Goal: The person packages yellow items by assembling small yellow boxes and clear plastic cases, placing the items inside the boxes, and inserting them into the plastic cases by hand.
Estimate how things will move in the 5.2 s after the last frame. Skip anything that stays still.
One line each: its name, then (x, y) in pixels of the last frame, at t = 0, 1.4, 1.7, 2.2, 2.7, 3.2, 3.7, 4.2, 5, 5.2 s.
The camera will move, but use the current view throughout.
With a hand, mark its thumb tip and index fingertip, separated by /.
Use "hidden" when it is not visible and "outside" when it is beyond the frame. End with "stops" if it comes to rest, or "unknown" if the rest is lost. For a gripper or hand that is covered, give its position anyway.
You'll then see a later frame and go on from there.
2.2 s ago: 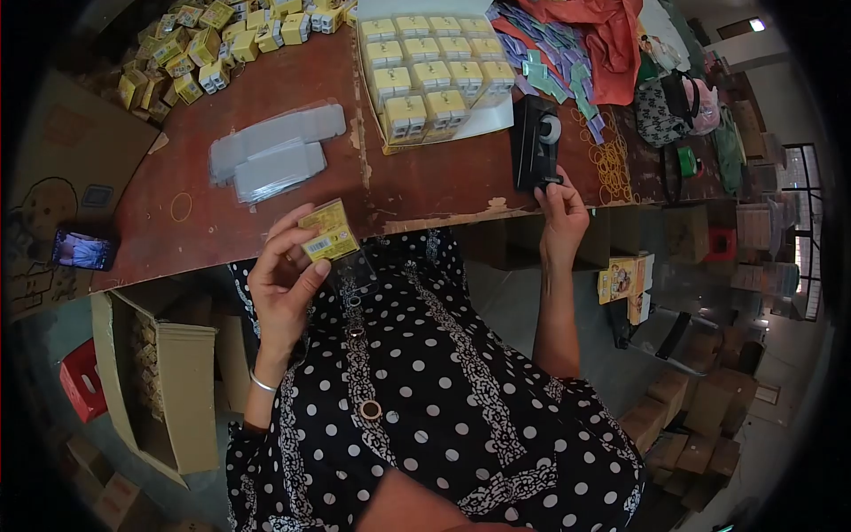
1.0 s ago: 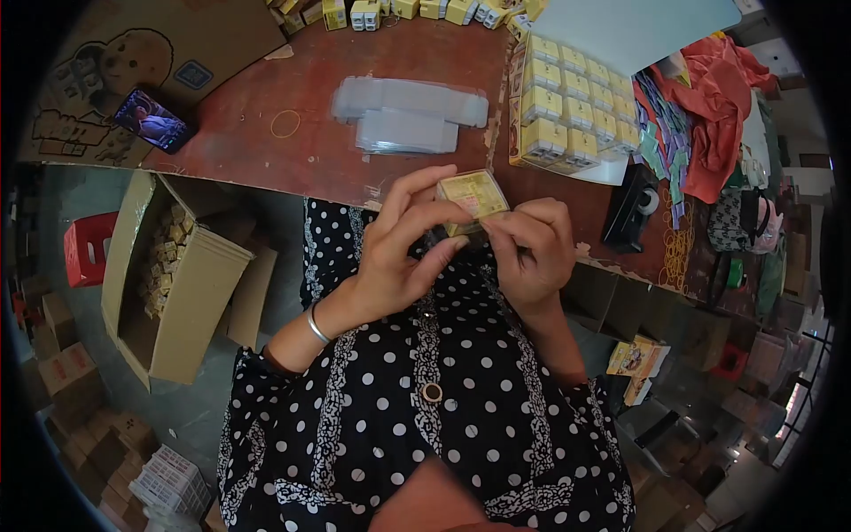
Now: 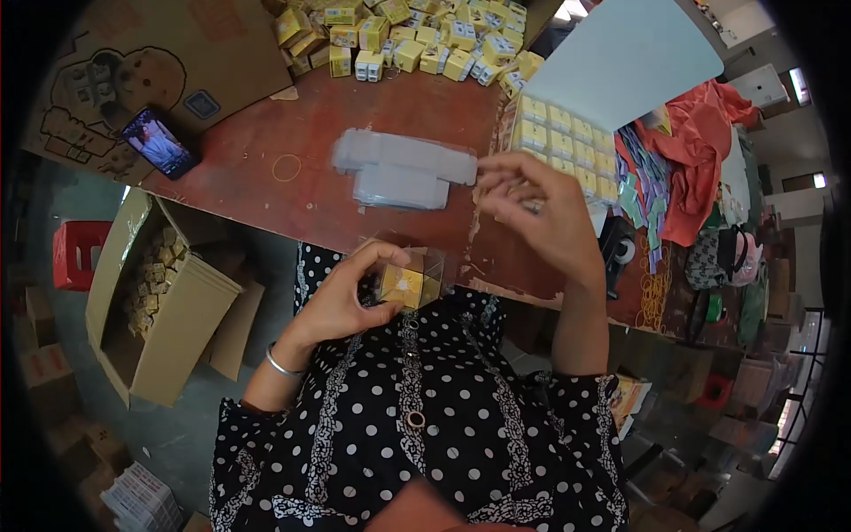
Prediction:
clear plastic case with yellow insert: (410, 281) (413, 281) (420, 290) (426, 306) (410, 279) (425, 291) (420, 282) (413, 267) (410, 259) (387, 268)
yellow keychain toy: hidden (439, 212) (436, 258) (453, 258) (410, 268) (436, 290) (430, 283) (428, 263) (439, 228) (486, 216)
left hand: (396, 309)/(408, 262) (403, 297)/(408, 236) (412, 307)/(419, 243) (416, 322)/(427, 257) (406, 306)/(381, 217) (420, 301)/(411, 256) (421, 291)/(413, 245) (416, 295)/(412, 218) (421, 278)/(396, 214) (379, 275)/(387, 226)
right hand: (486, 206)/(482, 169) (471, 233)/(446, 171) (477, 257)/(428, 211) (493, 256)/(457, 221) (476, 272)/(470, 197) (472, 307)/(478, 292) (453, 285)/(469, 248) (469, 267)/(457, 236) (469, 219)/(469, 212) (516, 197)/(510, 190)

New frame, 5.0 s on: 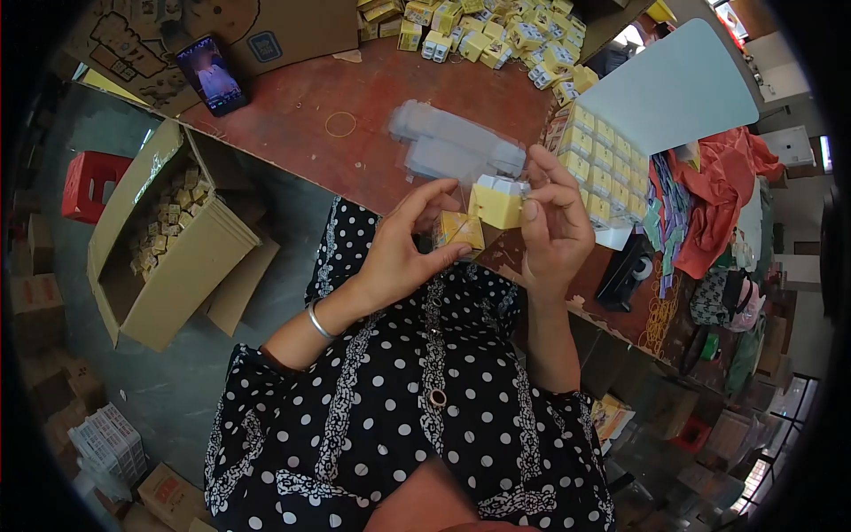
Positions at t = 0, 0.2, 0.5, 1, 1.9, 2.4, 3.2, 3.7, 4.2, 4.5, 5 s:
clear plastic case with yellow insert: (460, 229) (436, 233) (446, 290) (463, 272) (395, 288) (364, 341) (375, 314) (452, 220) (454, 226) (455, 243) (436, 311)
yellow keychain toy: (499, 202) (546, 198) (499, 201) (480, 202) (436, 237) (461, 309) (479, 310) (545, 178) (462, 210) (456, 235) (439, 301)
left hand: (467, 250)/(454, 184) (431, 237)/(442, 194) (407, 307)/(457, 263) (443, 305)/(475, 242) (357, 306)/(415, 263) (313, 333)/(403, 316) (316, 304)/(425, 292) (447, 248)/(446, 188) (459, 252)/(445, 182) (450, 270)/(433, 185) (431, 292)/(438, 273)
right hand: (527, 199)/(529, 192) (575, 186)/(570, 179) (534, 187)/(521, 178) (516, 181)/(501, 172) (472, 240)/(453, 211) (492, 312)/(453, 314) (527, 333)/(472, 299) (547, 220)/(590, 147) (479, 237)/(485, 173) (475, 264)/(488, 198) (445, 303)/(455, 278)

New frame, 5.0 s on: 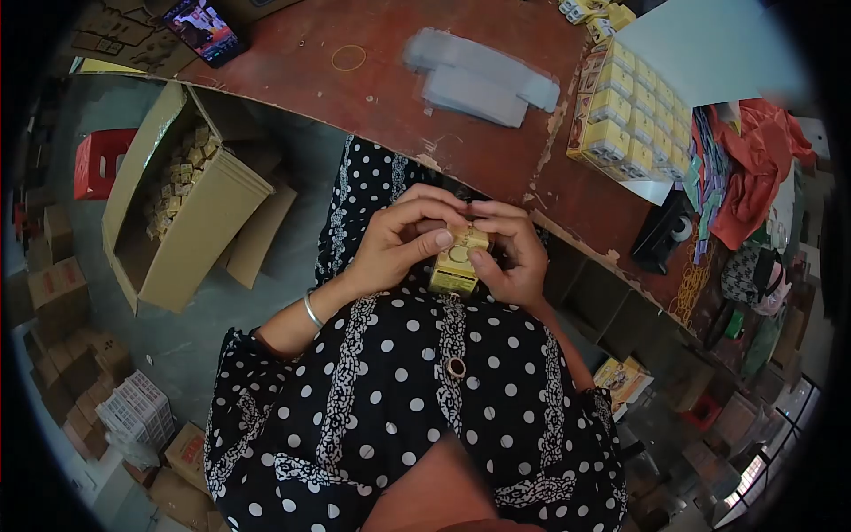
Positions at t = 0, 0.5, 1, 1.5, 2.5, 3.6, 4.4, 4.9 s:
clear plastic case with yellow insert: (457, 261) (454, 268) (454, 264) (460, 265) (485, 235) (516, 184) (518, 170) (522, 173)
yellow keychain toy: (461, 249) (457, 259) (455, 256) (462, 257) (489, 225) (517, 176) (520, 166) (524, 168)
left hand: (451, 239)/(461, 217) (450, 251)/(452, 236) (451, 237)/(457, 229) (446, 267)/(465, 233) (484, 245)/(498, 214) (502, 204)/(515, 171) (512, 204)/(528, 183) (513, 206)/(505, 179)
right hand: (468, 252)/(480, 223) (466, 263)/(476, 244) (468, 237)/(476, 236) (481, 259)/(486, 245) (671, 264)/(667, 263) (681, 293)/(679, 291) (543, 193)/(558, 173) (546, 198)/(556, 184)

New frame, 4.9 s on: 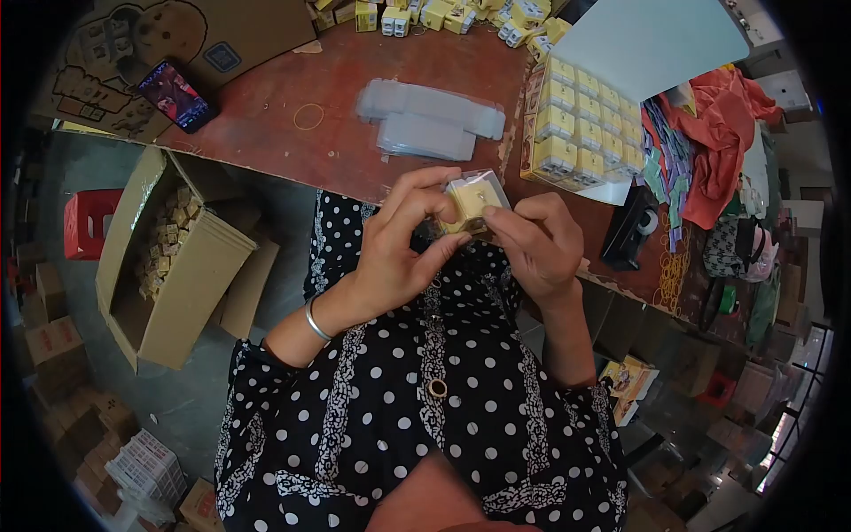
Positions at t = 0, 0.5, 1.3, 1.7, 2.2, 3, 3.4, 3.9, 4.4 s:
clear plastic case with yellow insert: (472, 203) (495, 191) (625, 186) (614, 179) stops
yellow keychain toy: (472, 199) (501, 187) (628, 184) (615, 176) stops
clear plastic case: hidden hidden hidden (466, 110) (431, 98) (426, 216) (436, 211) (399, 220) (376, 194)
left hand: (463, 236)/(450, 214) (492, 222)/(510, 204) (556, 200)/(584, 178) (450, 118)/(464, 73) (424, 93)/(422, 75) (415, 241)/(415, 187) (392, 228)/(403, 204) (379, 251)/(396, 197) (367, 215)/(366, 172)
right hand: (494, 223)/(497, 209) (547, 218)/(547, 174) (637, 206)/(651, 172) (626, 197)/(634, 164) (556, 185)/(558, 156) (451, 243)/(436, 191) (485, 182)/(475, 160) (446, 59)/(435, 57) outside

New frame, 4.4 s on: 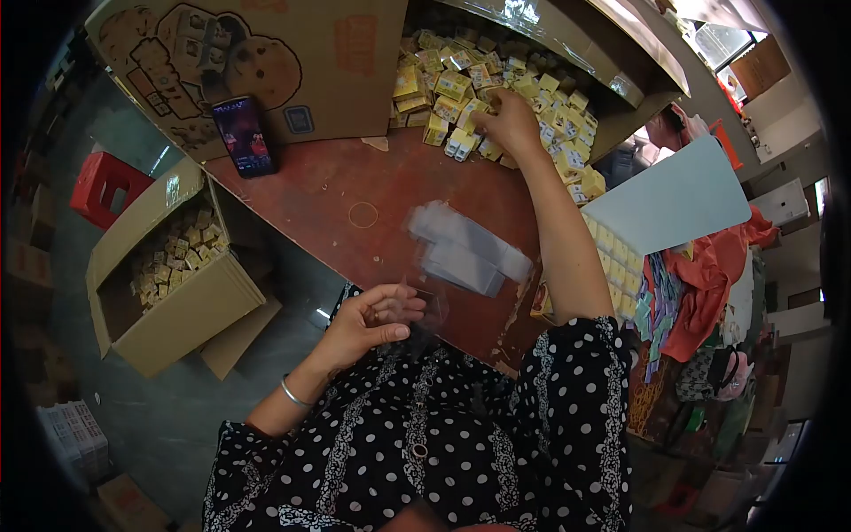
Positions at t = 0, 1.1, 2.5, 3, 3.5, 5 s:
clear plastic case: (418, 314) (440, 329) (469, 341) (443, 371) (440, 382) (457, 362)
small yellow cardboard box: (481, 117) (516, 286) (473, 338) (447, 372) (443, 381) (465, 357)
left hand: (407, 331)/(411, 292) (451, 351)/(456, 302) (460, 346)/(458, 296) (438, 367)/(435, 354) (436, 379)/(438, 367) (440, 366)/(449, 347)
right hand: (478, 113)/(493, 101) (513, 308)/(542, 289) (483, 351)/(497, 300) (449, 371)/(457, 357) (444, 380)/(453, 368) (645, 389)/(642, 382)

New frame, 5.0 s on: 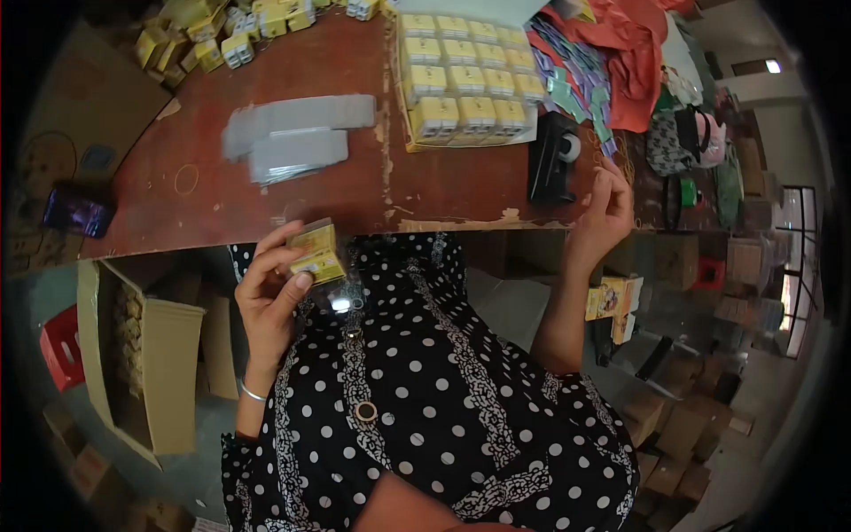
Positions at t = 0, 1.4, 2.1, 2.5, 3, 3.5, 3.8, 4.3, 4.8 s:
clear plastic case: (323, 261) (327, 234) (302, 219) (292, 233) (199, 309) (185, 312) (183, 315) (183, 316) (192, 312)
small yellow cardboard box: (316, 253) (325, 229) (300, 217) (291, 232) (200, 302) (184, 307) (184, 312) (183, 312) (193, 309)
left hand: (306, 278)/(301, 251) (322, 254)/(316, 224) (314, 248)/(308, 228) (302, 263)/(277, 238) (208, 316)/(187, 308) (191, 321)/(176, 309) (190, 325)/(175, 311) (190, 325)/(174, 314) (200, 322)/(182, 310)
right hand: (604, 175)/(596, 168) (585, 215)/(581, 216) (333, 229)/(329, 214) (320, 233)/(297, 225) (125, 218)/(120, 196) (107, 221)/(105, 199) (107, 218)/(106, 198) (107, 227)/(103, 198) (118, 206)/(108, 191)

